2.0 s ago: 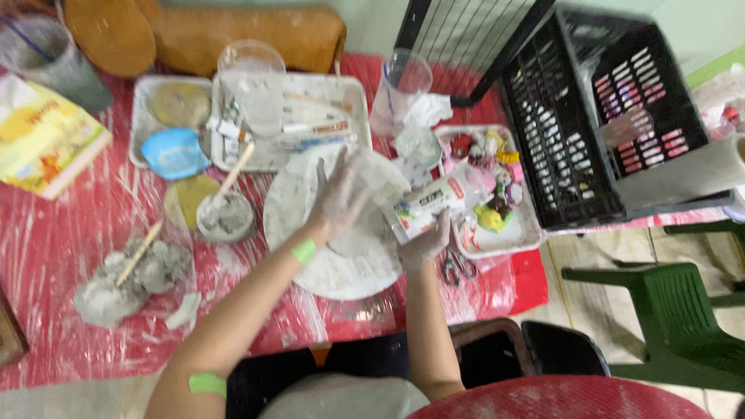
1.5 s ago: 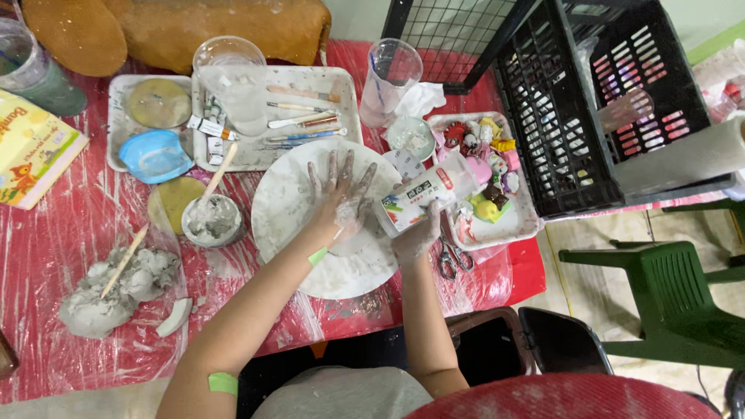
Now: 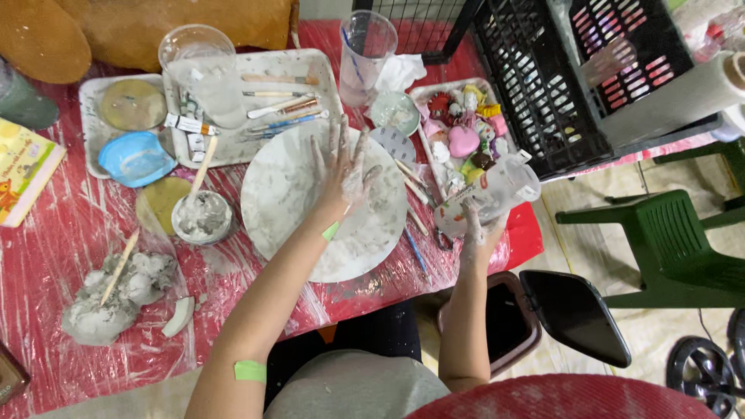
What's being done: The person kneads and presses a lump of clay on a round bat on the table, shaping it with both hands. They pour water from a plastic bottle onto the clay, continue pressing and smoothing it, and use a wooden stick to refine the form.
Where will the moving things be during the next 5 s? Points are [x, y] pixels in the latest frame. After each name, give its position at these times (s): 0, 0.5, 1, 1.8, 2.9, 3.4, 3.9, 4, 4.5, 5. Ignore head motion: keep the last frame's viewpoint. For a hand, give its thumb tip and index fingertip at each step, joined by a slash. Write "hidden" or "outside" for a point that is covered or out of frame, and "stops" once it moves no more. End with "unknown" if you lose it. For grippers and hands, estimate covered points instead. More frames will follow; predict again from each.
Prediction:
clear plastic bottle with printed label: [489, 196] [477, 198] [502, 147] [415, 50] [402, 53] stops
left hand: [380, 169]/[367, 125] [364, 158]/[354, 119] [341, 180]/[335, 141] [325, 196]/[312, 155] [367, 132]/[358, 123] [379, 117]/[370, 115] [364, 128]/[354, 116] [348, 151]/[341, 127] [327, 249]/[293, 193] [309, 238]/[271, 184]
right hand: [465, 201]/[497, 185] [450, 199]/[489, 193] [471, 154]/[507, 142] [393, 66]/[420, 35] [398, 127]/[405, 105] [425, 111]/[430, 106] [410, 116]/[420, 101] [407, 127]/[419, 110] [315, 230]/[314, 183] [301, 205]/[295, 152]

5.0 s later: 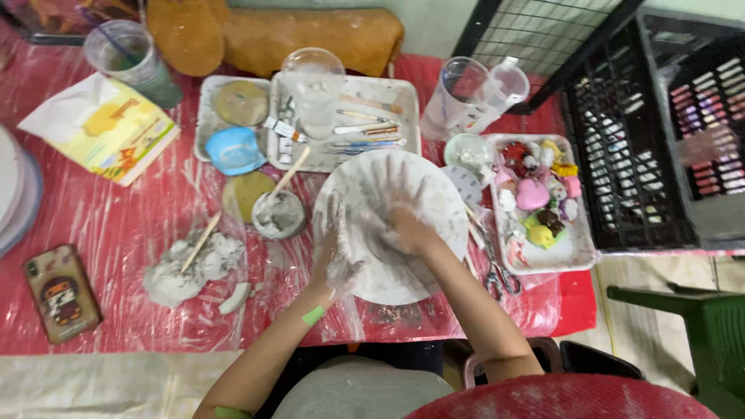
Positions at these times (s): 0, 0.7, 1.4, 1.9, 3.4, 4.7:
flat round slab of grey clay: [393, 233] [380, 227] [399, 238] stops
left hand: [365, 262]/[341, 202] [368, 249]/[344, 197] [423, 219]/[425, 174] [424, 267]/[433, 210] [421, 227]/[426, 182] [421, 231]/[418, 184]
right hand: [360, 225]/[367, 174] [347, 228]/[353, 178] [488, 206]/[488, 192] [482, 215]/[479, 205] [472, 216]/[473, 210] [466, 216]/[468, 211]

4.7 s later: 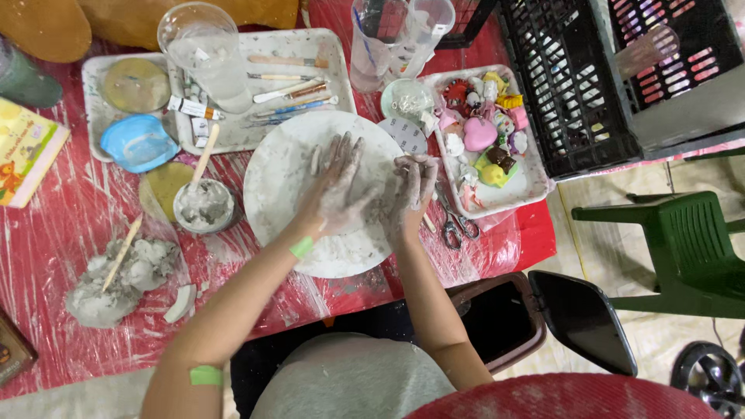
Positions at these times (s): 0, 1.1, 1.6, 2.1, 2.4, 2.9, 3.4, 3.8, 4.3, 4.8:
clear plastic bottle with printed label: [419, 35] [419, 35] [419, 35] [419, 35] [426, 30] [386, 173] [374, 173] [372, 178] [368, 155] [366, 176]
left hand: [370, 188]/[359, 139] [370, 162]/[355, 118] [358, 185]/[341, 136] [331, 211]/[305, 163] [329, 209]/[300, 163] [332, 215]/[293, 158] [323, 182]/[302, 134] [304, 194]/[281, 157] [308, 204]/[283, 166] [304, 202]/[277, 164]
right hand: [413, 164]/[415, 158] [425, 153]/[425, 145] [410, 151]/[411, 145] [390, 65]/[407, 11] [431, 39]/[444, 6] [429, 177]/[430, 167] [348, 197]/[362, 148] [342, 148]/[351, 139] [347, 143]/[353, 95] [345, 159]/[350, 122]

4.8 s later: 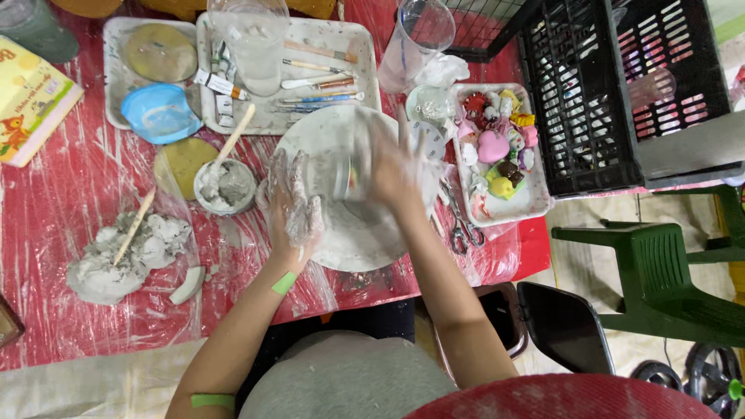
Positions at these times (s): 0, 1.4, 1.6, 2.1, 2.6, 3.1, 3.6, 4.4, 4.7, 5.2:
clear plastic bottle with printed label: [378, 177] [473, 177] [496, 192] [501, 202] [509, 176] [507, 76] [464, 53] stops
wooden modelling stick: [436, 175] [436, 175] [436, 175] [436, 175] [436, 175] [436, 175] [436, 175] [436, 175] [456, 203] [375, 234]
left hand: [318, 196]/[297, 156] [366, 160]/[359, 120] [402, 162]/[393, 122] [391, 171]/[385, 129] [408, 188]/[398, 138] [390, 200]/[392, 149] [389, 206]/[389, 157] [341, 230]/[343, 187] [334, 216]/[338, 181] [363, 235]/[360, 210]
right hand: [358, 158]/[368, 122] [449, 172]/[485, 140] [495, 177]/[512, 155] [505, 194]/[518, 174] [519, 165]/[522, 152] [518, 60]/[487, 62] [499, 44]/[454, 54] [431, 212]/[436, 204] [455, 222]/[455, 215] [390, 249]/[390, 236]

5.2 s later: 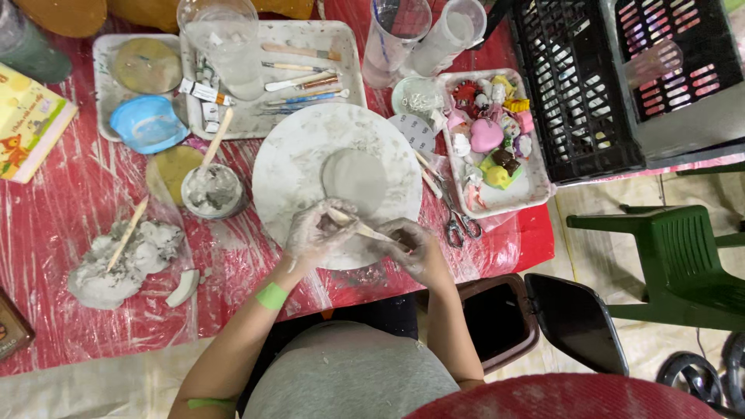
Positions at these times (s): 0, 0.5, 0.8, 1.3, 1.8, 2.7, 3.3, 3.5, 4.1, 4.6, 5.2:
wooden modelling stick: [361, 228] [400, 165] [367, 130] [345, 135] [347, 130] [378, 127] [402, 139] [411, 146] [409, 134] [338, 144] [371, 128]
left hand: [357, 231]/[353, 206] [346, 210]/[332, 182] [347, 211]/[324, 172] [346, 211]/[324, 172] [347, 212]/[322, 172] [347, 214]/[324, 171] [344, 211]/[324, 170] [343, 212]/[324, 170] [347, 215]/[325, 168] [339, 200]/[308, 154] [325, 168]/[332, 146]
right hand: [385, 244]/[385, 231] [414, 156]/[406, 157] [371, 123]/[372, 117] [342, 130]/[344, 128] [347, 124]/[350, 127] [390, 111]/[392, 113] [416, 129]/[417, 131] [427, 137]/[427, 139] [409, 128]/[419, 125] [342, 135]/[345, 123] [371, 119]/[378, 114]

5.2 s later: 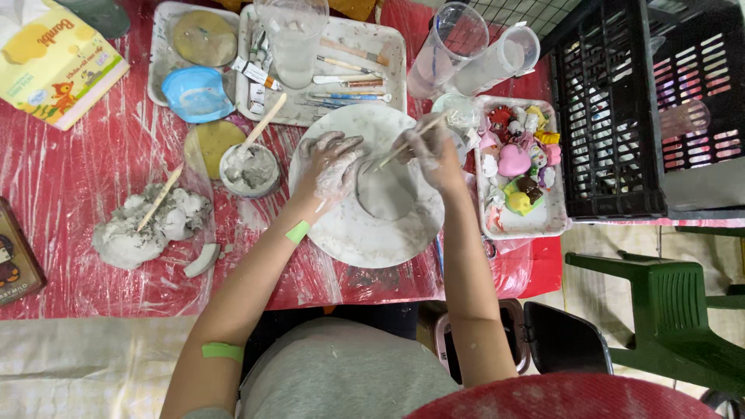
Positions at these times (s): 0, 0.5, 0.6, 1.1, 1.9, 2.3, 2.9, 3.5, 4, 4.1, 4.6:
wooden modelling stick: [410, 140] [377, 149] [383, 145] [441, 112] [402, 141] [395, 148] [393, 125] [394, 160] hidden hidden hidden
right hand: [407, 131]/[415, 127] [372, 151]/[379, 137] [377, 144]/[385, 135] [446, 100]/[450, 97] [411, 124]/[410, 122] [393, 139]/[391, 144] [379, 122]/[384, 135] [393, 143]/[391, 155] [402, 169]/[397, 188] [405, 173]/[400, 197] [400, 199]/[396, 211]

